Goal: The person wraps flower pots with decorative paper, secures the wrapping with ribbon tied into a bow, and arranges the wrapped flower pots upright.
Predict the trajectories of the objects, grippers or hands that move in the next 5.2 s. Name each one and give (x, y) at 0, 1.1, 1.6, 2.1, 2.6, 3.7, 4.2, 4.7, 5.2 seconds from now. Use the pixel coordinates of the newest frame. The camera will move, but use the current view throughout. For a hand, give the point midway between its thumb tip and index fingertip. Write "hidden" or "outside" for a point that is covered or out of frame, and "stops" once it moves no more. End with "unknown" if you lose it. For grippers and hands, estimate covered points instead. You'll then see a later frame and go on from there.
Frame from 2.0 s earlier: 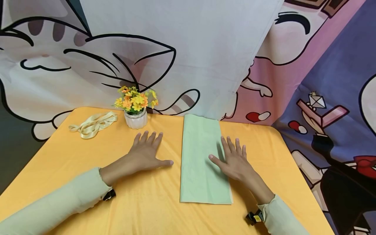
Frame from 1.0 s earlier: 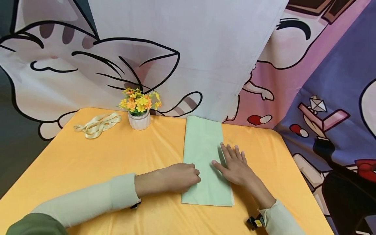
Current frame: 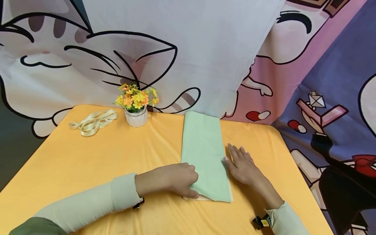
green and cream wrapping paper: (204, 156) (205, 157) (204, 156) (203, 157) (197, 157) (190, 152) (190, 155) (188, 156) (187, 156)
left hand: (190, 193) (184, 183) (179, 183) (179, 181) (175, 171) (156, 169) (156, 180) (152, 186) (159, 168)
right hand: (226, 152) (224, 164) (215, 165) (212, 168) (212, 168) (215, 168) (220, 168) (221, 167) (217, 168)

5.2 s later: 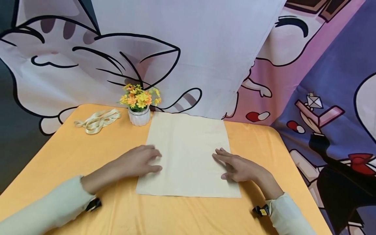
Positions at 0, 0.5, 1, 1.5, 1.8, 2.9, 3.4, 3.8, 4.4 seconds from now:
white pot with yellow flowers: (140, 110) (140, 110) (140, 110) (140, 110) (140, 110) (140, 109) (152, 112) (176, 118) (203, 129)
left hand: (161, 166) (161, 159) (158, 145) (134, 120) (136, 115) (137, 112) (150, 114) (170, 121) (195, 132)
right hand: (217, 166) (216, 168) (220, 167) (222, 191) (223, 194) stops

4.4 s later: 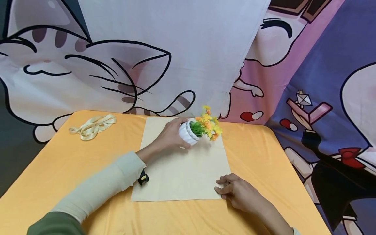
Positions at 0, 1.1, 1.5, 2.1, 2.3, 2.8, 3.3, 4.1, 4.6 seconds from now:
white pot with yellow flowers: (196, 130) (213, 142) (214, 143) (213, 143) (212, 144) (212, 144) (208, 143) stops
left hand: (189, 134) (207, 142) (208, 143) (207, 140) (202, 135) (166, 133) (151, 142) (145, 139) (153, 133)
right hand: (219, 193) (219, 194) (219, 195) (218, 194) (219, 194) (215, 181) (207, 148) (206, 143) (206, 143)

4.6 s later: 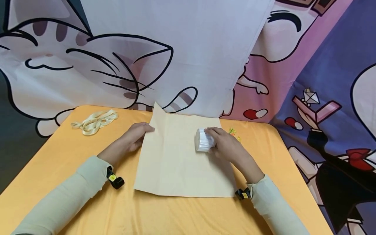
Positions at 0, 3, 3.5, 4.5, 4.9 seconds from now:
green and cream wrapping paper: (185, 155) (214, 148) (213, 148) (211, 149) (211, 153)
left hand: (154, 129) (198, 133) stops
right hand: (208, 141) (225, 142) (233, 131) (214, 130) (198, 139)

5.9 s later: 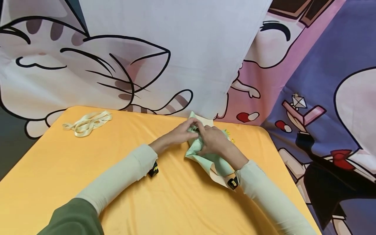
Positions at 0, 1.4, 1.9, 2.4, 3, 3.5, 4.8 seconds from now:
green and cream wrapping paper: (210, 157) (205, 138) (204, 139) (202, 139) (192, 135) (173, 133) (169, 136)
white pot with yellow flowers: (228, 136) (204, 119) (204, 119) (203, 119) (191, 116) (172, 113) (171, 115)
left hand: (199, 129) (202, 134) (200, 136) (195, 142) (184, 142) (164, 138) (163, 138)
right hand: (195, 141) (202, 147) (207, 141) (209, 142) (197, 139) (179, 136) (165, 134)

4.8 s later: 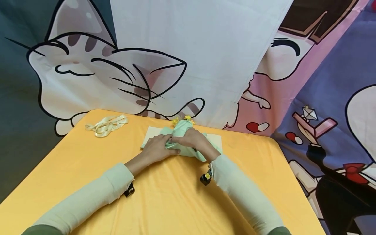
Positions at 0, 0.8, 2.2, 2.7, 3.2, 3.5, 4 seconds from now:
left hand: (175, 142) (147, 136) unknown

